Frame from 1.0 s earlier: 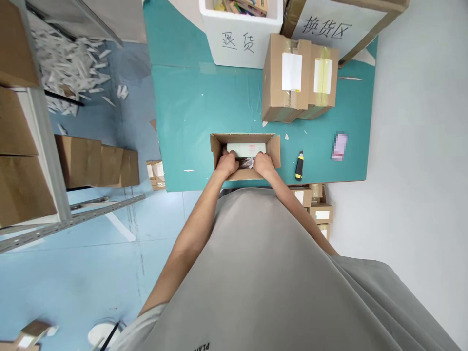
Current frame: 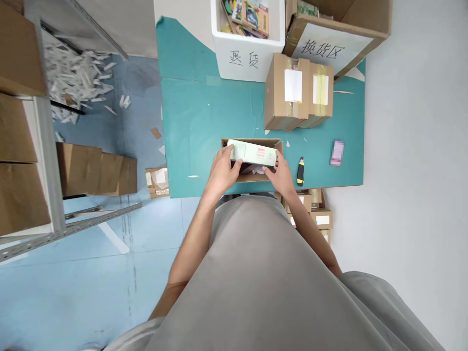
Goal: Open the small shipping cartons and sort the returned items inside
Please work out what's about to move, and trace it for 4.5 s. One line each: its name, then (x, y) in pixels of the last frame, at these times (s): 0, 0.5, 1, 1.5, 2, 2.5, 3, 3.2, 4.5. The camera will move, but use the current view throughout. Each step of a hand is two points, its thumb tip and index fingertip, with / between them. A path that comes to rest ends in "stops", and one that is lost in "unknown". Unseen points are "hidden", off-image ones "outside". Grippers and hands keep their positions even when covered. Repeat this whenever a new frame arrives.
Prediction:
green and pink product box: (252, 153) (251, 157) (262, 185) (275, 203) (272, 213) (272, 205) (273, 197) (278, 197) (282, 197)
left hand: (240, 161)/(236, 144) (233, 160)/(226, 130) (260, 216)/(258, 189) (265, 228)/(260, 199) (260, 212)/(254, 185) (272, 214)/(268, 194) (280, 204)/(261, 180) (276, 206)/(262, 182) (268, 210)/(261, 205)
right hand: (264, 167)/(272, 148) (252, 180)/(268, 166) (271, 212)/(260, 202) (288, 216)/(304, 192) (281, 234)/(287, 205) (278, 220)/(274, 218) (264, 225)/(287, 198) (274, 222)/(290, 196) (285, 223)/(286, 201)

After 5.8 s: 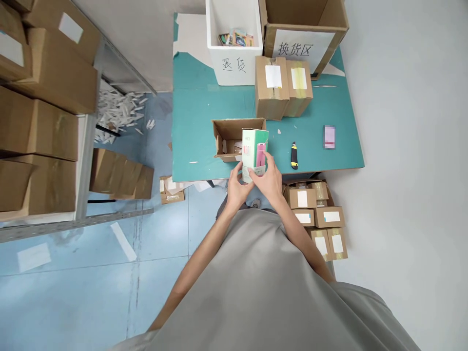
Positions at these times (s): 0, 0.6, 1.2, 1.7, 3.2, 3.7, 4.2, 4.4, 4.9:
green and pink product box: (254, 155) (255, 147) (256, 138) (253, 138) (239, 151) (251, 139) (244, 126) (246, 133) (263, 140)
left hand: (257, 178)/(244, 161) (247, 160)/(238, 151) (231, 139)/(230, 139) (218, 139)/(213, 135) (207, 121)/(208, 128) (211, 135)/(207, 128) (217, 79)/(213, 72) (227, 85)/(223, 79) (221, 123)/(225, 130)
right hand: (249, 168)/(262, 151) (250, 145)/(265, 133) (237, 119)/(253, 112) (224, 120)/(247, 104) (205, 140)/(213, 133) (236, 108)/(248, 98) (241, 124)/(228, 136) (242, 134)/(225, 141) unknown

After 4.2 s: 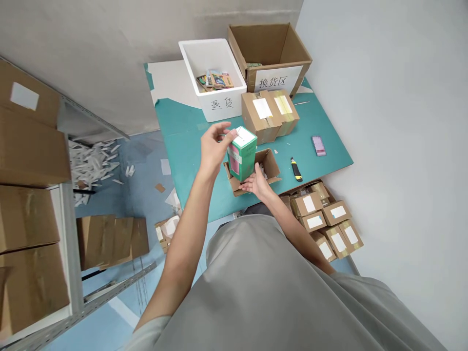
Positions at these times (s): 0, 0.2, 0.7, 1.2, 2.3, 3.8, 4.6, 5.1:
small brown shipping carton: (257, 172) (257, 172) (257, 172) (257, 172) (257, 172) (233, 167) (236, 168) (240, 176)
green and pink product box: (242, 153) (245, 159) (265, 162) (270, 171) (277, 58) stops
left hand: (237, 131)/(229, 125) (246, 135)/(239, 129) (255, 171)/(249, 171) (271, 171)/(258, 172) (309, 28)/(297, 27) (220, 182)/(215, 176) (209, 176)/(204, 172) (229, 177)/(229, 174)

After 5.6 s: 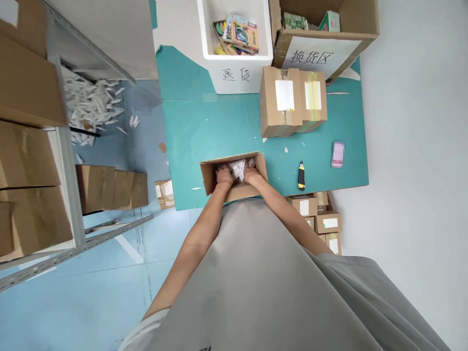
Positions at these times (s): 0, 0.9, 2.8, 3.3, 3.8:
bunch of white packing paper: (238, 170) (239, 171) (111, 178) hidden hidden
right hand: (241, 184)/(247, 161) (238, 185)/(246, 164) (92, 196)/(98, 163) (192, 181)/(195, 174) (271, 171)/(270, 170)

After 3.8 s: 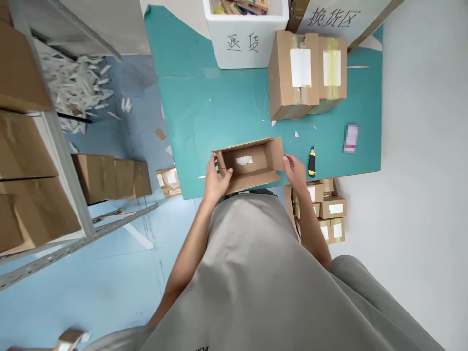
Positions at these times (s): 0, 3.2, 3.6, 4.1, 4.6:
small brown shipping carton: (249, 166) (244, 128) stops
small white paper scrap: (244, 160) (244, 160) (244, 160) (244, 160) (166, 170)
right hand: (284, 156)/(281, 155) (266, 162)/(262, 150) (268, 161)/(263, 149) (267, 160)/(269, 147) (268, 160)/(275, 144)

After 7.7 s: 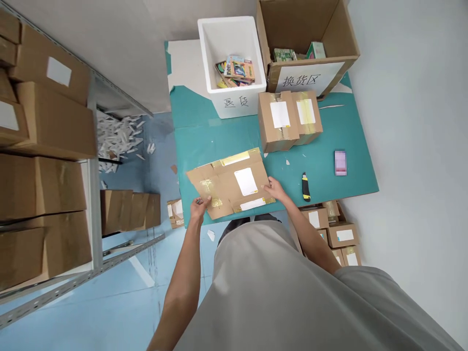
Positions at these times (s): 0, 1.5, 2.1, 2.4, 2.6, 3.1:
small brown shipping carton: (233, 183) (266, 278) (262, 306) (268, 313) stops
right hand: (260, 186)/(262, 183) outside outside outside (277, 345)/(280, 341) (310, 296)/(312, 286)

